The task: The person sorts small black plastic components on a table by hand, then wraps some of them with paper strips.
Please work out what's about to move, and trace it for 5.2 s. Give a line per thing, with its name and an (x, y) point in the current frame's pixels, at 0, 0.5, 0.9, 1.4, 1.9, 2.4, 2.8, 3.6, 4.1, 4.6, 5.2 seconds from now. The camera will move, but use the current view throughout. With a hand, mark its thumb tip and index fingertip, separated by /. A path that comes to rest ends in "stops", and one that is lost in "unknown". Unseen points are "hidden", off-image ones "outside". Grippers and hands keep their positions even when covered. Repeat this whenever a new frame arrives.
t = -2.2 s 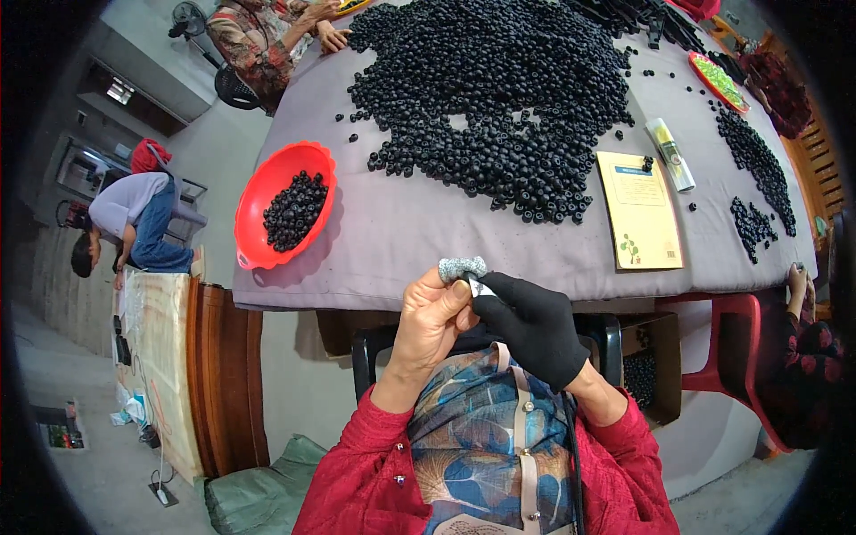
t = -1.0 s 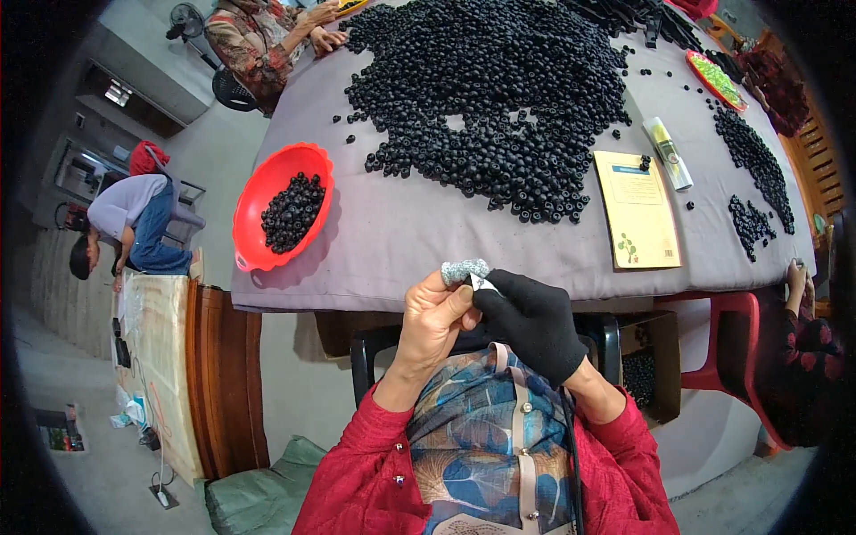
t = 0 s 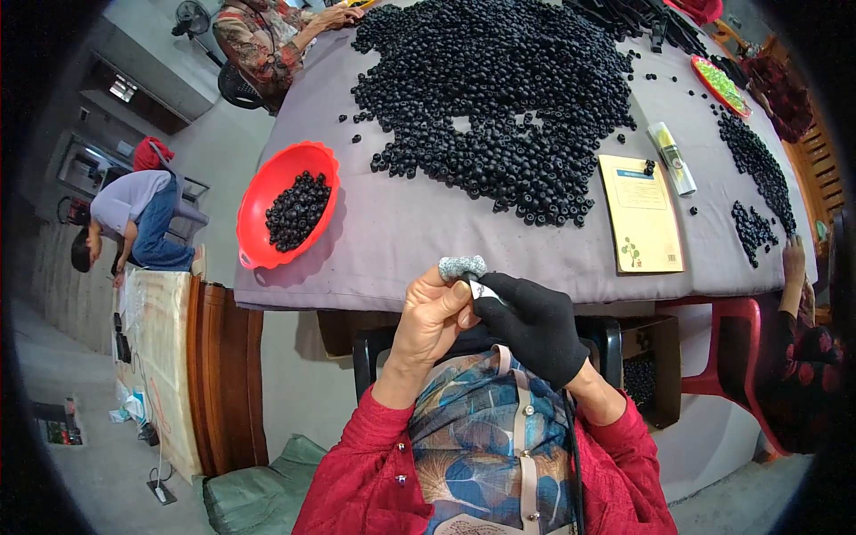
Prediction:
small knife with white wrapped handle: (481, 290) (480, 287) (480, 286) (481, 284) (484, 278) (514, 269) (514, 264) (513, 265) (543, 249) (524, 253) (512, 266)
small black plastic ring: (468, 277) (468, 277) (468, 276) (469, 275) (469, 274) (489, 286) hidden hidden hidden hidden hidden
small black plastic ring: hidden hidden hidden hidden hidden hidden hidden hidden (497, 204) (498, 269) (495, 290)
left hand: (462, 281)/(474, 265) (462, 281)/(475, 266) (463, 279)/(476, 267) (463, 279)/(475, 267) (465, 277)/(477, 268) (487, 287)/(498, 281) (484, 282)/(496, 279) (376, 209)/(372, 194) (506, 212)/(493, 204) (498, 277)/(502, 260) (493, 289)/(499, 276)
right hand: (484, 311)/(484, 280) (483, 309)/(483, 282) (483, 306)/(481, 281) (484, 302)/(481, 280) (485, 296)/(484, 277) (489, 320)/(486, 274) (490, 308)/(486, 276) (495, 285)/(490, 271) (524, 256)/(516, 253) (511, 260)/(506, 250) (491, 309)/(483, 277)

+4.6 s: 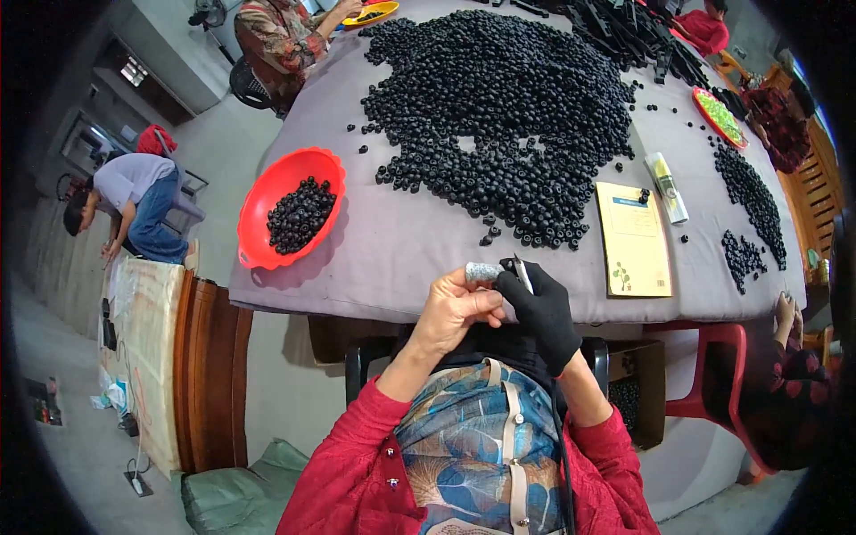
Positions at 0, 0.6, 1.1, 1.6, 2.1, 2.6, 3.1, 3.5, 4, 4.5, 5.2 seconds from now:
small knife with white wrapped handle: (522, 273) (510, 284) (506, 287) (482, 312) stops
small black plastic ring: (496, 286) (492, 306) (476, 296) (468, 299) stops
left hand: (495, 294)/(500, 278) (491, 305)/(496, 293) (478, 306)/(484, 290) (468, 306)/(474, 284) (468, 305)/(474, 283) (468, 304)/(477, 285) (472, 309)/(479, 289) (473, 311)/(480, 291) (473, 310)/(482, 292) (475, 309)/(483, 291) (465, 306)/(474, 288)
right hand: (509, 278)/(504, 268) (487, 324)/(481, 292) (505, 310)/(503, 282) (485, 331)/(482, 302) stops

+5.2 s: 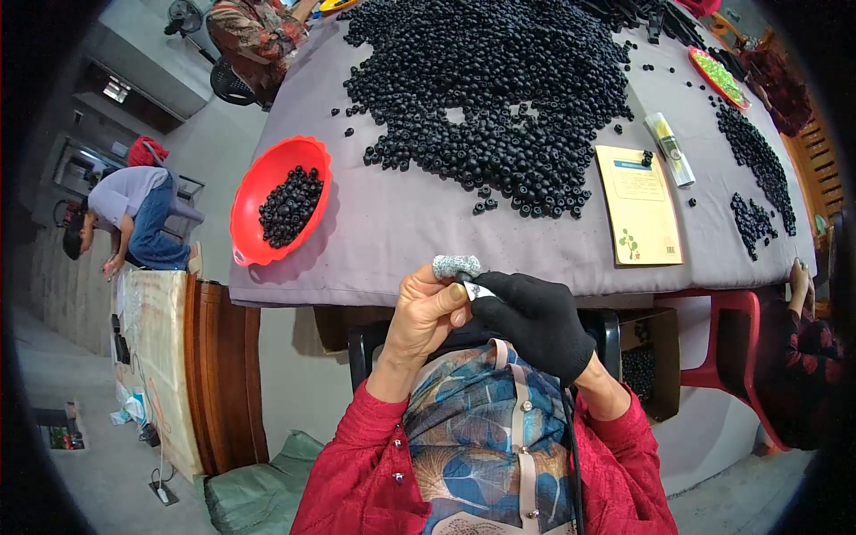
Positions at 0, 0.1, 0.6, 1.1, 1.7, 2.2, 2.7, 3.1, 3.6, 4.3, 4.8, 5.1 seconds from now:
small knife with white wrapped handle: (477, 290) (477, 290) (477, 290) (476, 286) (507, 258) (506, 265) (507, 262) (511, 263) (523, 247) (531, 232) (530, 240) (530, 243)
small black plastic ring: (463, 278) (462, 278) (463, 279) (465, 278) (480, 281) (482, 284) (480, 277) hidden hidden hidden hidden hidden
left hand: (461, 286)/(469, 266) (461, 286)/(469, 266) (463, 286)/(470, 266) (467, 286)/(475, 266) (480, 290)/(488, 276) (480, 289)/(488, 277) (474, 282)/(482, 274) (489, 287)/(496, 289) (307, 207)/(305, 204) (536, 301)/(537, 277) (523, 290)/(520, 262) (516, 297)/(518, 270)
right hand: (483, 310)/(478, 283) (482, 311)/(478, 284) (482, 309)/(477, 285) (482, 302)/(478, 286) (487, 314)/(485, 266) (486, 285)/(476, 270) (490, 274)/(474, 265) (488, 273)/(477, 271) (505, 251)/(490, 246) (504, 274)/(513, 234) (506, 260)/(515, 230) (508, 259)/(524, 224)

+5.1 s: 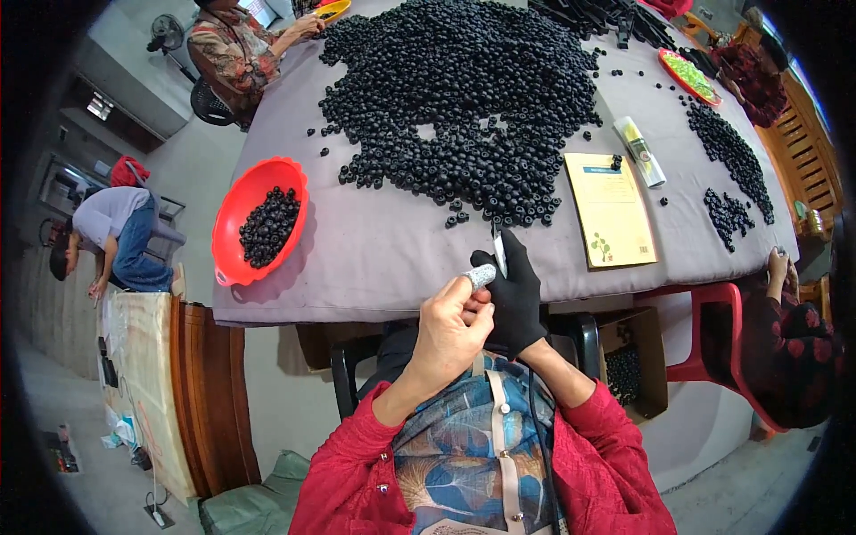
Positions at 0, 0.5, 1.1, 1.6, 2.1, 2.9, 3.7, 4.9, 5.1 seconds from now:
small knife with white wrapped handle: (500, 253) (502, 252) (510, 240) (511, 239) (490, 256) (494, 262) (453, 306) stops
small black plastic ring: (451, 222) (451, 222) (451, 222) (452, 218) (458, 275) (433, 295) (429, 290) (433, 294) (433, 296)
left hand: (489, 306)/(489, 280) (494, 315)/(508, 295) (506, 290)/(511, 272) (455, 226)/(448, 218) (450, 275)/(464, 273) (438, 302)/(443, 289) (436, 296)/(438, 274) (439, 302)/(443, 282) (440, 303)/(445, 283)
right hand: (479, 269)/(494, 234) (479, 269)/(502, 231) (500, 247)/(493, 233) (501, 246)/(491, 241) (469, 294)/(469, 260) (494, 282)/(482, 255) (455, 325)/(451, 288) (459, 327)/(452, 294) (459, 329)/(452, 295)

